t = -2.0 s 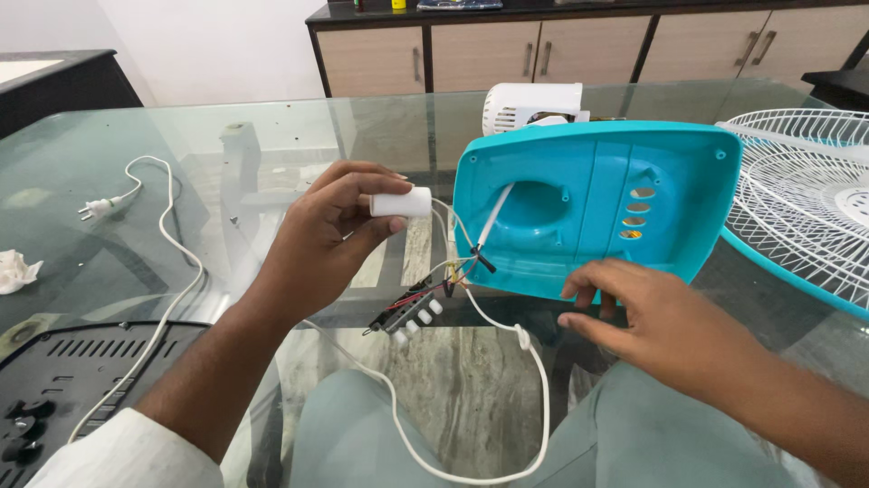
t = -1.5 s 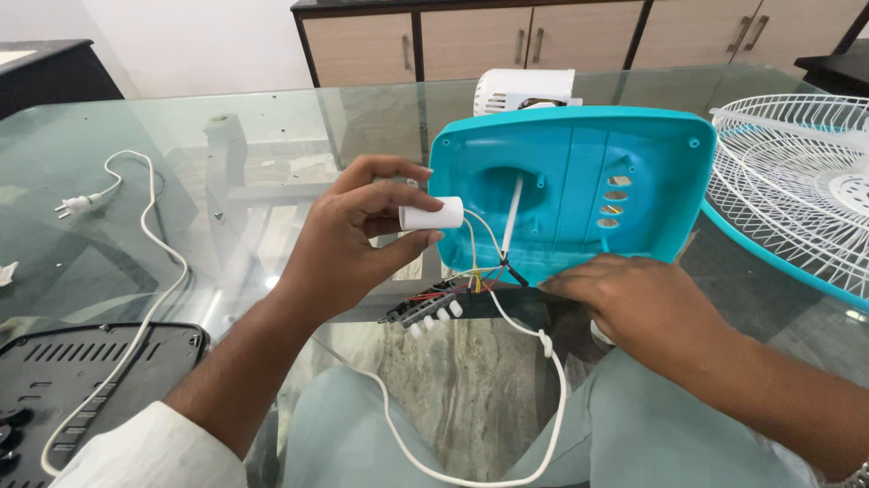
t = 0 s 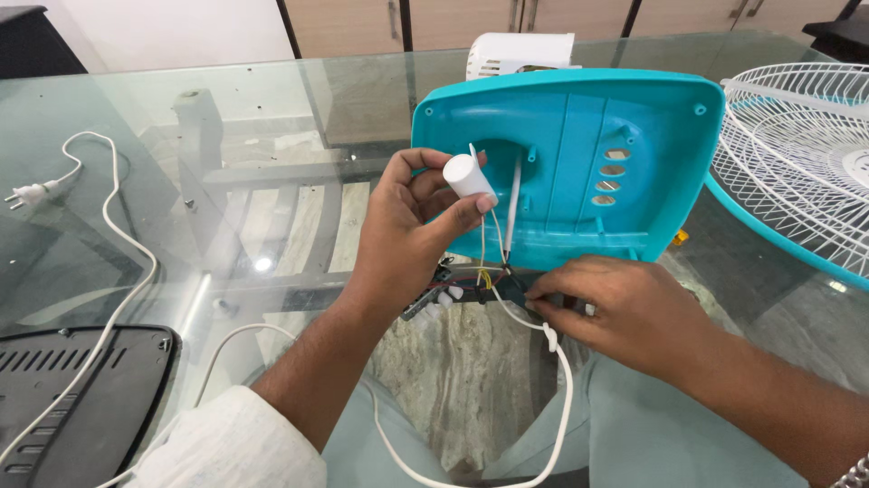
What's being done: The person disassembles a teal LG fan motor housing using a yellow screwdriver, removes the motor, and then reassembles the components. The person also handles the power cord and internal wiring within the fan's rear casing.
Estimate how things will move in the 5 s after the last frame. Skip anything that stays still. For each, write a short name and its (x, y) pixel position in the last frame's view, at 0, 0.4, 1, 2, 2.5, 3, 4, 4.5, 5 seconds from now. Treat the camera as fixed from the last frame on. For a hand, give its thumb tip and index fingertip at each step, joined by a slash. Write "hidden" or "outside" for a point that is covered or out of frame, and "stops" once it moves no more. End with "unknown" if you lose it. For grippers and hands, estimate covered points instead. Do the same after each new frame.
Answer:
white cylindrical capacitor: (470, 180) (447, 163) (407, 162) (439, 181) (397, 202) (398, 155) (475, 187) (462, 174) (437, 166)
teal fan base housing: (570, 167) (570, 167) (569, 163) (553, 169) (495, 156) (467, 131) stops
left hand: (480, 202)/(451, 164) (451, 182)/(432, 145) (417, 184)/(373, 110) (449, 204)/(428, 157) (413, 228)/(388, 183) (422, 181)/(385, 133) (468, 212)/(460, 175) (452, 201)/(444, 167) (427, 188)/(429, 159)
right hand: (544, 316)/(532, 297) (536, 321)/(517, 300) (626, 192)/(725, 132) (597, 208)/(617, 171) (549, 185)/(552, 151) (568, 143)/(617, 102) (487, 206)/(482, 162) (489, 194)/(482, 168) (488, 198)/(484, 174)

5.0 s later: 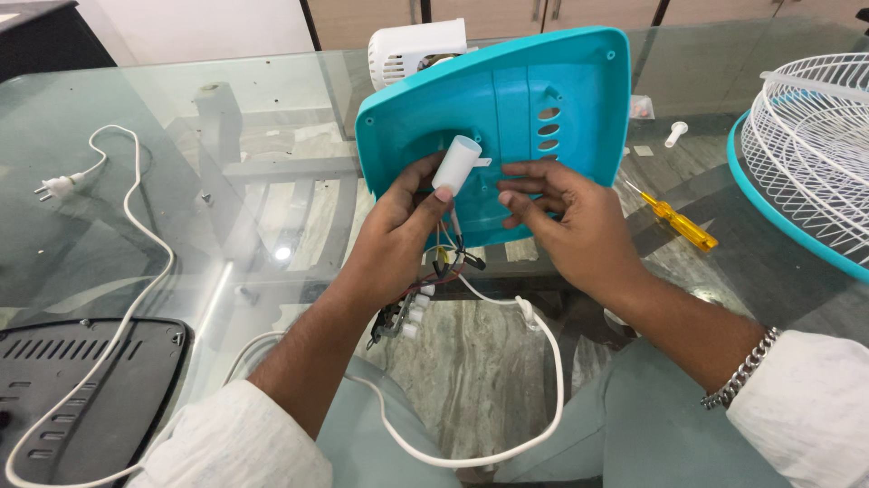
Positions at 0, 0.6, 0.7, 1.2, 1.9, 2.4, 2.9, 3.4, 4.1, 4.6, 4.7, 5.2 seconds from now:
white cylindrical capacitor: (456, 165) (457, 167) (466, 175) (476, 186) (452, 193) (466, 194) (534, 177) (537, 167) (506, 187) (485, 234) (479, 240) (513, 271)
black switch assembly with white buttons: (401, 313) (401, 313) (401, 313) (401, 313) (401, 313) (401, 313) (401, 313) (438, 295) (379, 292) (347, 290) (344, 287) (398, 262)
left hand: (445, 188)/(447, 158) (446, 187)/(453, 164) (454, 191)/(465, 168) (480, 206)/(476, 171) (473, 200)/(450, 180) (477, 216)/(461, 177) (434, 190)/(434, 168) (461, 295)/(445, 250) (417, 316)/(410, 239) (373, 268)/(390, 243) (376, 267)/(390, 242) (409, 277)/(425, 210)
right hand: (509, 200)/(504, 175) (507, 204)/(507, 170) (508, 203)/(504, 168) (509, 202)/(501, 196) (504, 204)/(493, 189) (497, 213)/(498, 168) (546, 174)/(535, 158) (555, 163)/(540, 140) (525, 182)/(519, 165) (484, 247)/(497, 216) (480, 259)/(491, 227) (483, 230)/(497, 221)

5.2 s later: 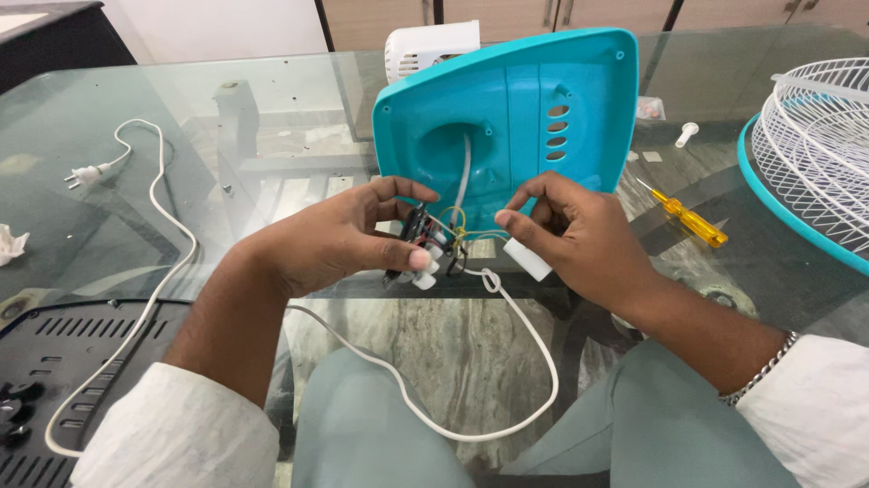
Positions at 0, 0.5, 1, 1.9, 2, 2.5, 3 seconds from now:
white cylindrical capacitor: (528, 258) (511, 258) (496, 258) (512, 277) stops
black switch assembly with white buttons: (418, 245) (459, 217) (415, 194) (500, 201) (506, 188) (553, 149) (539, 152)
left hand: (425, 264)/(440, 202) (438, 269)/(459, 165) (400, 257)/(416, 126) (514, 287)/(525, 122) (520, 270)/(501, 97) (503, 160)/(504, 118) (512, 146)/(485, 133)
right hand: (497, 223)/(510, 215) (484, 237)/(487, 202) (477, 279)/(494, 240) (488, 231)/(484, 197) (497, 216)/(486, 191) (547, 176)/(545, 143) (561, 180)/(575, 158)

